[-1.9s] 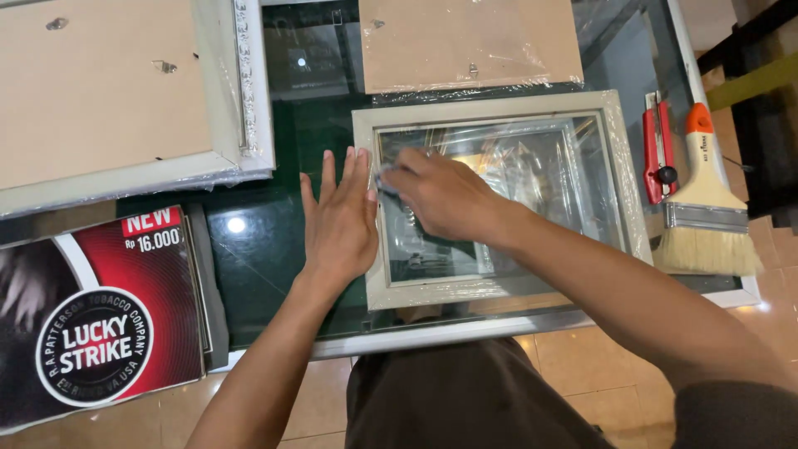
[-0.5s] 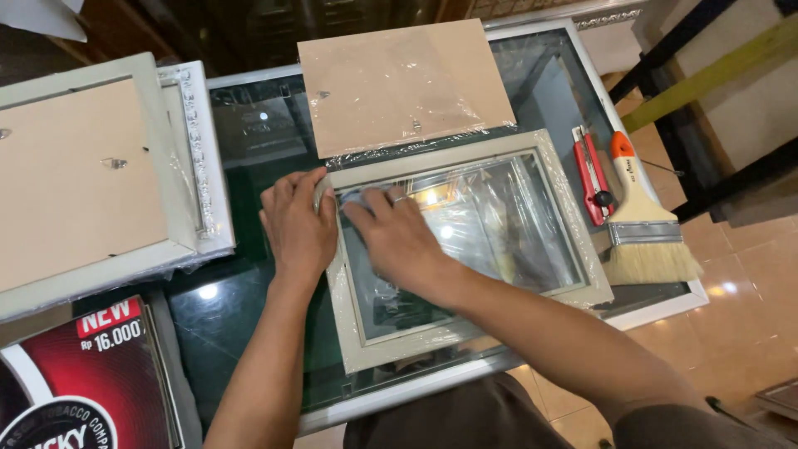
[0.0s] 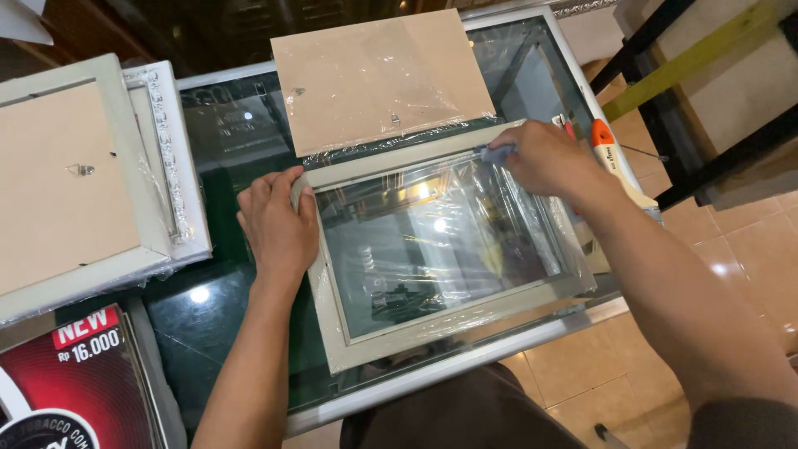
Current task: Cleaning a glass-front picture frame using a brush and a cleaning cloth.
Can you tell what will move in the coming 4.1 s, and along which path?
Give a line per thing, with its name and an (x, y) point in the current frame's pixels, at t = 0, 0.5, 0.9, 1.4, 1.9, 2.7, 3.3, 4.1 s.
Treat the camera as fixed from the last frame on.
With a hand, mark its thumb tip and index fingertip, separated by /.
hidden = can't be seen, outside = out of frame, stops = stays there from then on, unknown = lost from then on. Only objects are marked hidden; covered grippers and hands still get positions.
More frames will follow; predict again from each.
blue-grey cleaning cloth: (496, 153) (486, 161) (505, 152) (535, 269) (368, 308) (364, 290) (365, 269) (357, 242)
right hand: (516, 164)/(495, 157) (496, 179)/(496, 166) (520, 160)/(506, 149) (548, 260)/(532, 263) (386, 298)/(367, 313) (374, 275)/(360, 290) (378, 249)/(362, 266) (358, 227)/(353, 245)

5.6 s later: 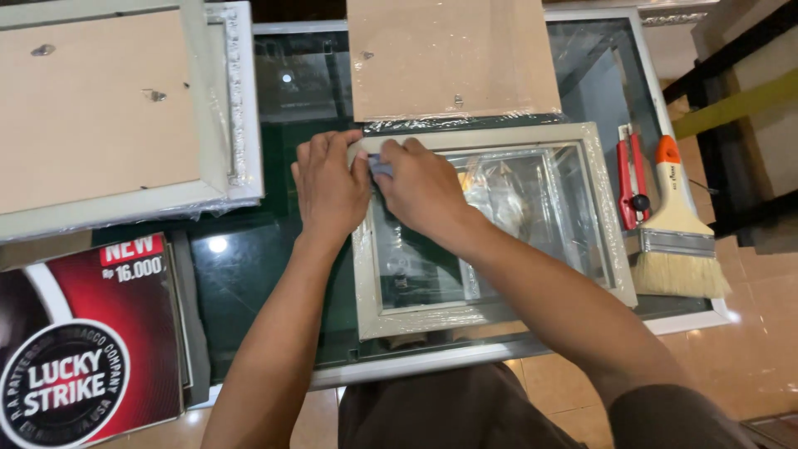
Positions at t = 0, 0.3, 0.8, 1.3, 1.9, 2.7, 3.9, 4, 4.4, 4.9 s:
blue-grey cleaning cloth: (379, 166) (511, 161) (564, 273) (592, 58) (611, 61) stops
wide paintbrush with orange-tipped handle: (676, 224) (676, 224) (676, 224) (688, 228) (697, 231) (454, 157) (698, 224) (696, 208) (592, 235) (513, 216)
left hand: (363, 158)/(358, 140) (361, 156)/(358, 138) (363, 158)/(359, 141) (361, 155)/(357, 135) (397, 252)/(341, 186) (424, 339)/(350, 256) (423, 342)/(357, 248) stops
right hand: (381, 180)/(387, 164) (515, 172)/(525, 162) (578, 285)/(570, 271) (609, 35)/(614, 46) (705, 208)/(715, 217) (443, 155)/(438, 126) (681, 222)/(691, 193) (673, 216)/(687, 186) (600, 256)/(579, 231) (515, 228)/(496, 210)

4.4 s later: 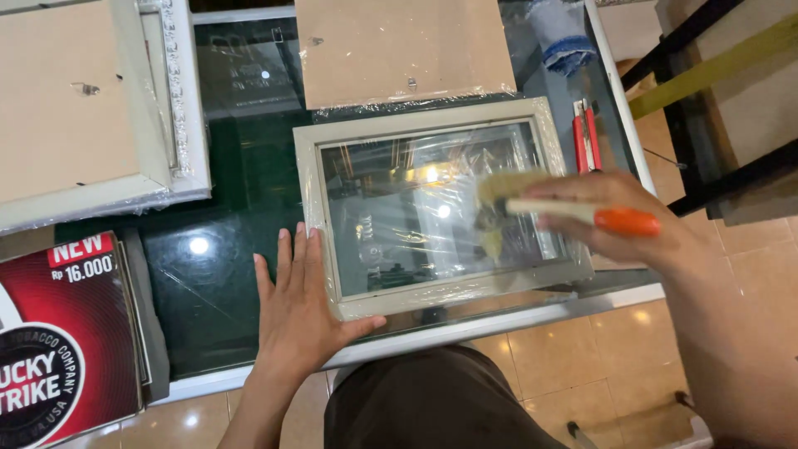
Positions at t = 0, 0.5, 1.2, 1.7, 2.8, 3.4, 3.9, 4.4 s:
wide paintbrush with orange-tipped handle: (539, 206) (453, 190) (415, 264) (418, 286) (490, 231) (491, 176) (347, 176) (372, 221)
left hand: (385, 325)/(310, 234) (385, 325)/(308, 237) (389, 327)/(304, 239) (383, 340)/(302, 236) (492, 243)/(490, 233) (490, 178)/(484, 174) (341, 179)/(343, 166) (397, 271)/(357, 199)
right hand: (544, 225)/(525, 203) (454, 201)/(439, 186) (431, 286)/(397, 270) (431, 310)/(409, 278) (586, 228)/(611, 180) (583, 232)/(602, 184) (581, 237)/(601, 192) (396, 241)/(369, 214)

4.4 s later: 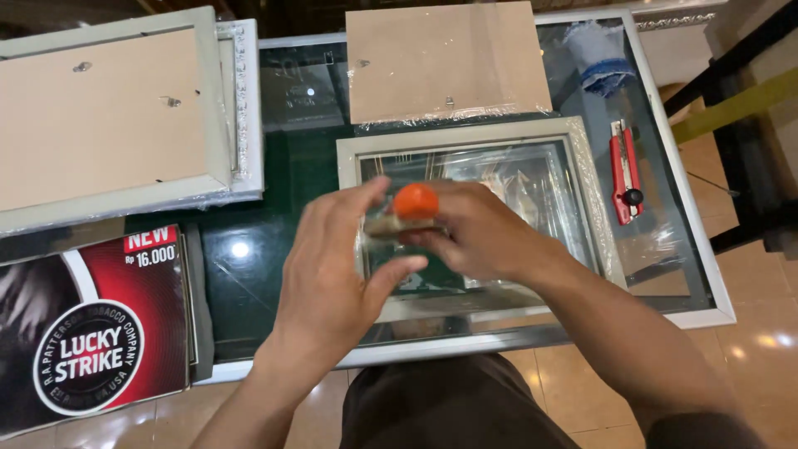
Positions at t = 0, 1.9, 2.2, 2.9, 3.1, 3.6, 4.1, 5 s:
wide paintbrush with orange-tipped handle: (399, 222) (626, 136) (414, 193) (474, 246) (673, 234) (389, 179) (405, 251) (466, 254)
right hand: (421, 244)/(397, 216) (615, 145)/(618, 117) (400, 207)/(394, 163) (465, 258)/(460, 212) (654, 239)/(664, 197) (403, 194)/(370, 171) (424, 265)/(382, 242) (475, 273)/(443, 243)

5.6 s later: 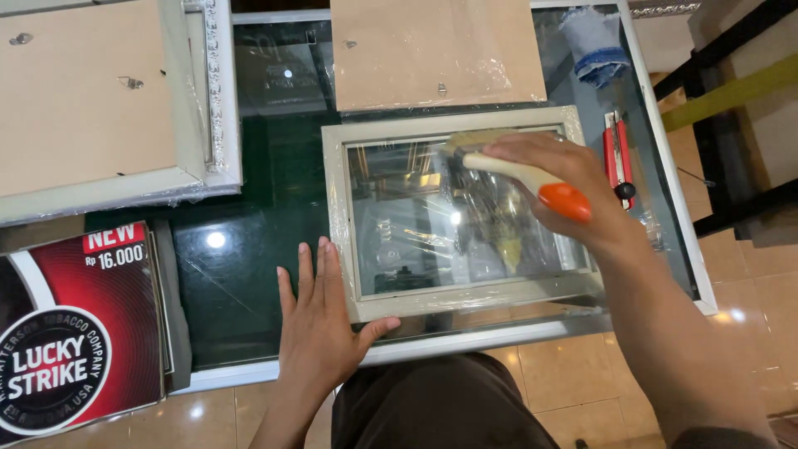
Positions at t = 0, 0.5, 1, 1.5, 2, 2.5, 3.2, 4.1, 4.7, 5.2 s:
wide paintbrush with orange-tipped handle: (505, 166) (544, 297) (569, 151) (625, 248) (612, 231) (417, 200) (396, 148) (573, 214) (601, 89) (513, 206)
left hand: (400, 321)/(326, 250) (398, 320)/(325, 250) (397, 320)/(327, 249) (399, 331)/(333, 242) (403, 319)/(333, 235) (398, 298)/(332, 209) (396, 287)/(333, 208) (568, 222)/(577, 177) (583, 97)/(610, 76) (509, 207)/(514, 178)
right hand: (500, 184)/(486, 154) (543, 325)/(516, 288) (566, 171)/(556, 146) (610, 260)/(615, 208) (591, 240)/(601, 199) (403, 212)/(397, 171) (387, 156)/(382, 119) (622, 277)/(624, 271) (555, 295)/(561, 303) (520, 312)/(520, 303)

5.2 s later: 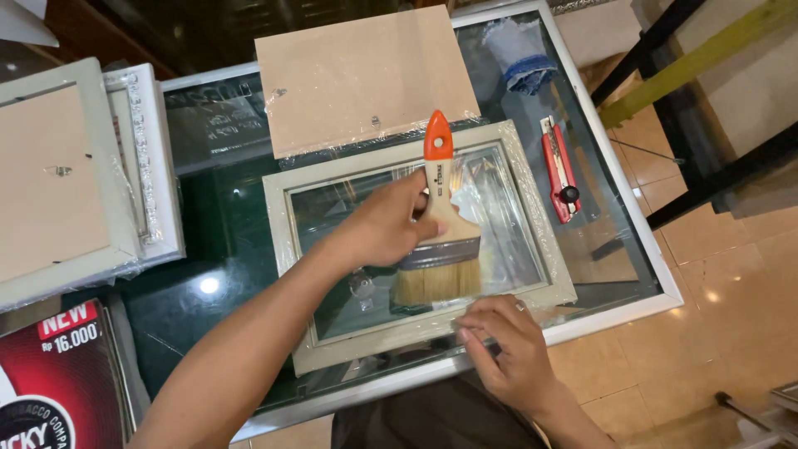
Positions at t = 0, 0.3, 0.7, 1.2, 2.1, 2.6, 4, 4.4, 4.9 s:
wide paintbrush with orange-tipped handle: (440, 228) (410, 111) (390, 248) (357, 214) (336, 305) (389, 223) (547, 271) (462, 226) (474, 248)
left hand: (434, 230)/(437, 199) (411, 126)/(423, 88) (386, 250)/(386, 225) (356, 224)/(352, 193) (330, 314)/(327, 281) (378, 233)/(395, 206) (510, 285)/(556, 245) (472, 234)/(460, 222) (489, 258)/(477, 248)
right hand: (461, 335)/(460, 326) (458, 337)/(454, 327) (423, 353)/(413, 341) (415, 357)/(409, 347) (405, 363)/(405, 364) (413, 358)/(408, 355) (497, 336)/(496, 335) (570, 307)/(567, 302) (512, 281)/(540, 228)

